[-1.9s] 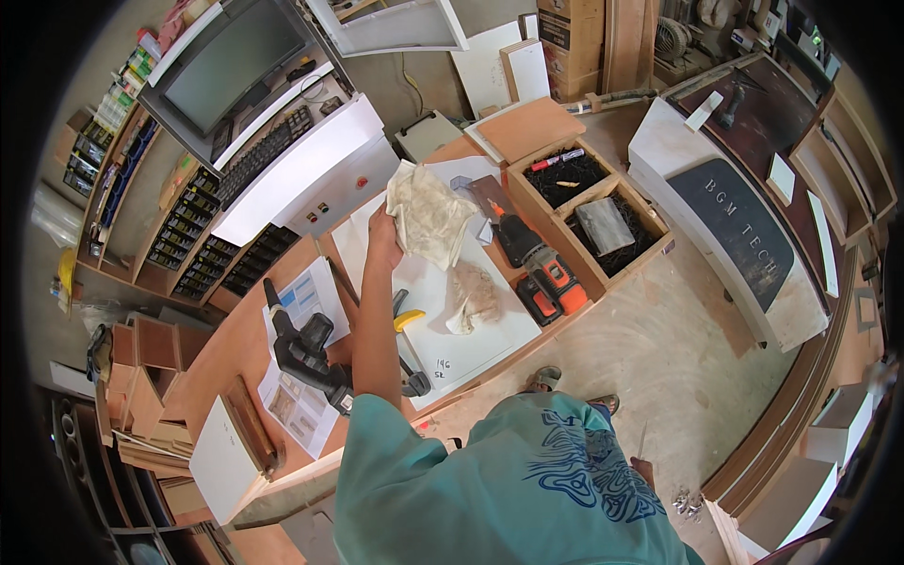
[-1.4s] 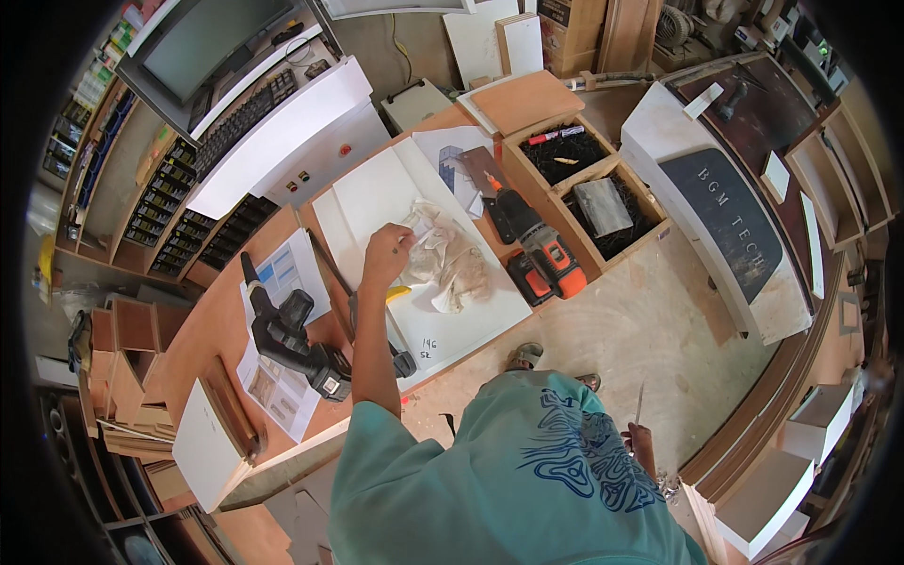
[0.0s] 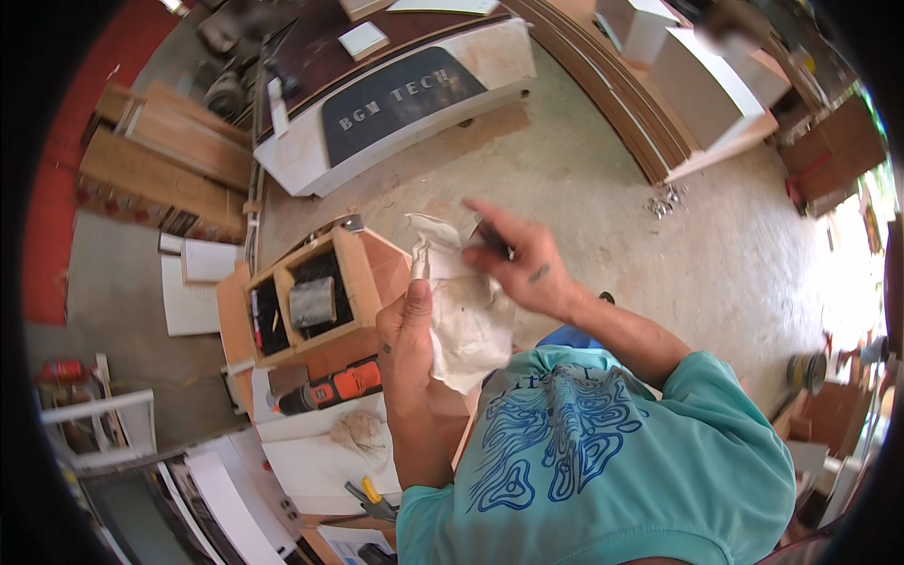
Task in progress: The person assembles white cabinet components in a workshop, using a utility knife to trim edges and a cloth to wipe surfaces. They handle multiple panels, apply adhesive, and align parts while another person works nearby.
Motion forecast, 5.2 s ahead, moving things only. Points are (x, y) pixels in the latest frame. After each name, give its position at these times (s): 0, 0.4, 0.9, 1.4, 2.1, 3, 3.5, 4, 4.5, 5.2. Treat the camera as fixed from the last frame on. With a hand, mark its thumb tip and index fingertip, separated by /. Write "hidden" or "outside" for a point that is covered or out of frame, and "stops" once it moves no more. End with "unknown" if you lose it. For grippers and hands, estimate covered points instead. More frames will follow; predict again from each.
stained white cloth: (463, 308) (609, 247) (731, 247) (862, 295) (858, 238) (807, 154) (792, 115) (797, 115) (799, 122) (795, 91)
metal try square: (490, 237) (690, 191) (780, 260) (882, 319) (883, 230) (820, 141) (834, 152) (825, 137) (813, 93) (814, 95)
left hand: (414, 278)/(442, 290) (613, 236)/(606, 221) (739, 241)/(732, 230) (671, 156)/(663, 167) (775, 171)/(782, 199) (798, 140)/(809, 157) (783, 102)/(793, 111) (791, 103)/(795, 110) (793, 110)/(795, 115) (789, 82)/(791, 85)
right hand: (472, 259)/(477, 195) (647, 238)/(651, 200) (752, 257)/(749, 239) (855, 299)/(862, 306) (862, 243)/(857, 225) (817, 165)/(816, 155) (826, 157)/(824, 163) (819, 148)/(820, 148) (805, 99)/(808, 99) (802, 95)/(796, 90)

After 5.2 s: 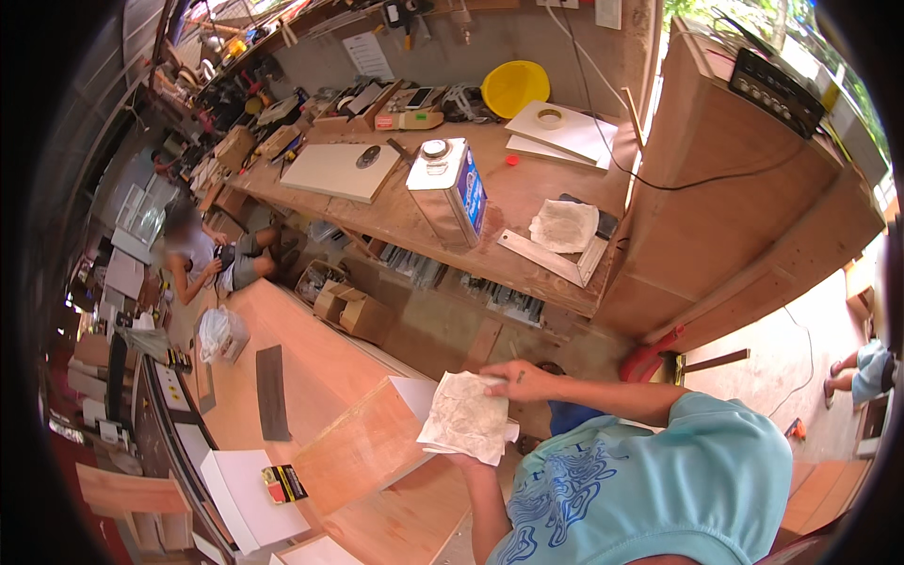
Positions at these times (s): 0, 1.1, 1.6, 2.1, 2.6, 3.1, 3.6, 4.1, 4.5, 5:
stained white cloth: (466, 417) (479, 402) (467, 385) (448, 374) (438, 356) (443, 347) (440, 352) (438, 356) (414, 347) (431, 322)
large metal can with blue label: (448, 192) (460, 168) (468, 168) (468, 176) (468, 190) (467, 241) (469, 289) (444, 295) (457, 285) (464, 274)
left hand: (430, 429)/(454, 395) (444, 410)/(454, 380) (486, 357)/(471, 350) (416, 389)/(422, 353) (405, 395)/(409, 353) (410, 373)/(414, 347) (421, 373)/(421, 338) (416, 364)/(417, 331) (385, 369)/(388, 337) (402, 335)/(414, 304)
right hand: (492, 398)/(483, 363) (431, 156)/(442, 138) (492, 153)/(468, 143) (499, 164)/(488, 156) (495, 190)/(491, 184) (489, 225)/(426, 186) (485, 271)/(413, 252) (459, 275)/(389, 253) (473, 267)/(402, 244) (486, 262)/(409, 240)

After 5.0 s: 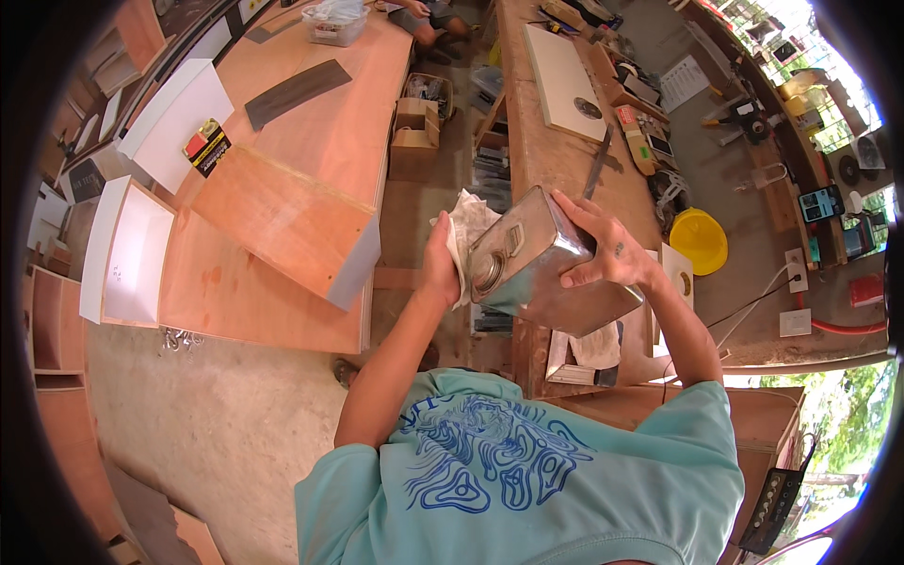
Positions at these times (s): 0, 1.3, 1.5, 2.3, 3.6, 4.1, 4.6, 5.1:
stained white cloth: (469, 237) (471, 290) (467, 298) (301, 421) (88, 291) (127, 200) (119, 247) (109, 270)
metal try square: (559, 363) (559, 363) (559, 328) (304, 398) (226, 337) (226, 465) (202, 474) (199, 452)
large metal can with blue label: (548, 264) (629, 231) stops
left hand: (445, 212)/(481, 212) (410, 254)/(449, 255) (411, 265)/(444, 264) (275, 395)/(302, 376) (101, 293)/(100, 280) (153, 208)/(154, 189) (137, 259)/(142, 238) (128, 283)/(130, 261)
right hand: (568, 285)/(561, 190) (594, 270)/(640, 260) (550, 362)/(565, 336) (388, 431)/(348, 402) (246, 364)/(251, 347) (230, 472)/(245, 468) (203, 476)/(221, 477) (196, 457)/(212, 453)

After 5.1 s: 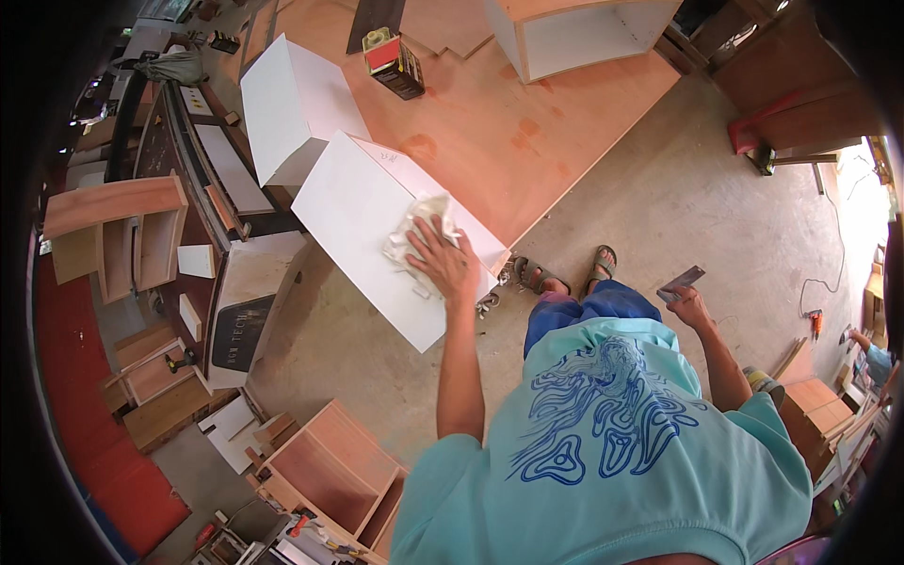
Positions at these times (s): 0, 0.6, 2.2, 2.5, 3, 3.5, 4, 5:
stained white cloth: (421, 240) (435, 266) (408, 289) (410, 271) (418, 286) (418, 286) (418, 286) (400, 245)
metal try square: (681, 282) (693, 267) (497, 321) (509, 263) (520, 224) (482, 248) (481, 251) (595, 277)
left hand: (454, 231)/(427, 217) (447, 264)/(416, 256) (511, 304)/(521, 322) (453, 288)/(432, 272) (371, 287)/(351, 294) (376, 308)/(389, 306) (395, 307)/(381, 310) (454, 238)/(422, 218)
right hand: (669, 306)/(671, 286) (689, 279)/(692, 260) (578, 311)/(554, 300) (551, 260)/(548, 247) (510, 254)/(524, 245) (484, 263)/(487, 245) (486, 265)/(487, 250) (591, 256)/(603, 245)

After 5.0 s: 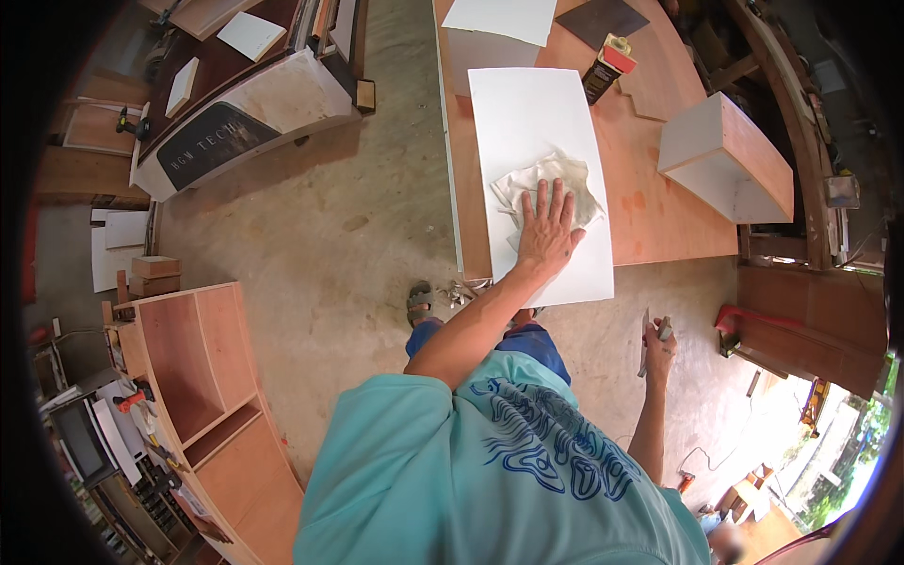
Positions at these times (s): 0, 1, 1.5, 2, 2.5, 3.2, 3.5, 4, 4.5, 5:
stained white cloth: (545, 198) (475, 91) (481, 88) (542, 210) (534, 126) (559, 186) stops
metal try square: (648, 340) (603, 463) (611, 439) (553, 456) (543, 427) (651, 373) (663, 293) (498, 82) (501, 87) (492, 81)
white laminated drawer box: (541, 186) (541, 186) (541, 186) (541, 186) (541, 186) (540, 181) (540, 185) (528, 170) (522, 162) (515, 146)
left hand: (584, 232)/(571, 195) (512, 128)/(501, 103) (495, 94)/(480, 72) (542, 246)/(554, 218) (545, 166)/(553, 143) (504, 128)/(478, 114) (493, 91)/(492, 98) (506, 114)/(505, 118) (493, 94)/(500, 102) (485, 82)/(496, 93)
right hand: (649, 324)/(653, 322) (621, 448)/(617, 450) (624, 427)/(625, 426) (576, 447)/(574, 447) (568, 417)/(565, 421) (658, 385)/(669, 377) (675, 318)/(693, 304) (523, 88)/(529, 89) (524, 94)/(530, 94) (514, 88)/(520, 90)

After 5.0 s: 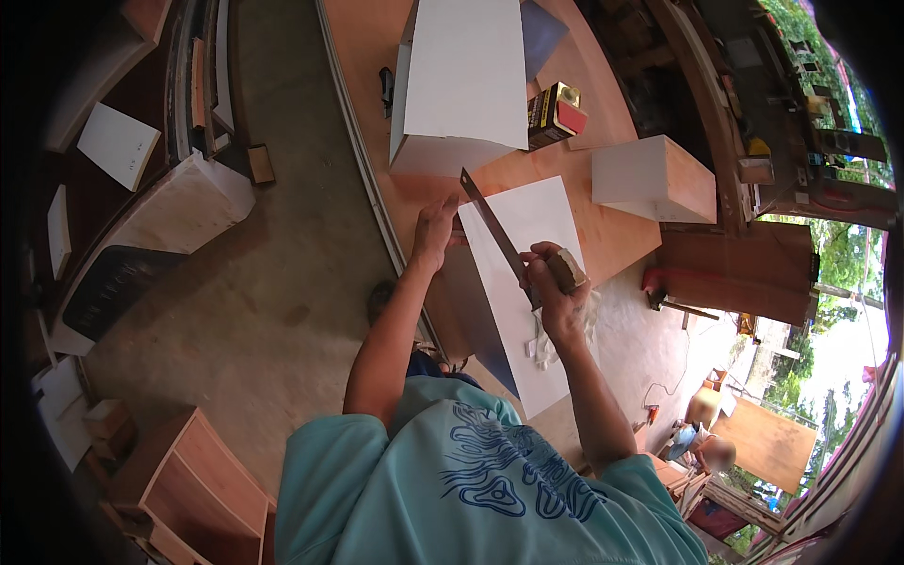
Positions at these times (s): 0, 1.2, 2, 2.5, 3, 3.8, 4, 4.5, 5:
metal try square: (501, 240) (515, 287) (495, 277) (497, 276) (490, 272) (489, 278) (487, 274) (513, 310) (497, 303)
left hand: (458, 197)/(468, 206) (463, 231)/(473, 236) (460, 209)/(470, 217) (461, 205)/(471, 213) (460, 204)/(473, 211) (459, 224)/(473, 229) (454, 219)/(466, 226) (470, 252)/(475, 257) (468, 251)/(471, 257)
right hand: (538, 262)/(534, 250) (560, 328)/(555, 321) (518, 298)/(515, 294) (521, 298)/(519, 296) (514, 294)/(513, 293) (508, 291)/(508, 294) (509, 288)/(507, 291) (540, 322)/(538, 326) (521, 324)/(522, 325)

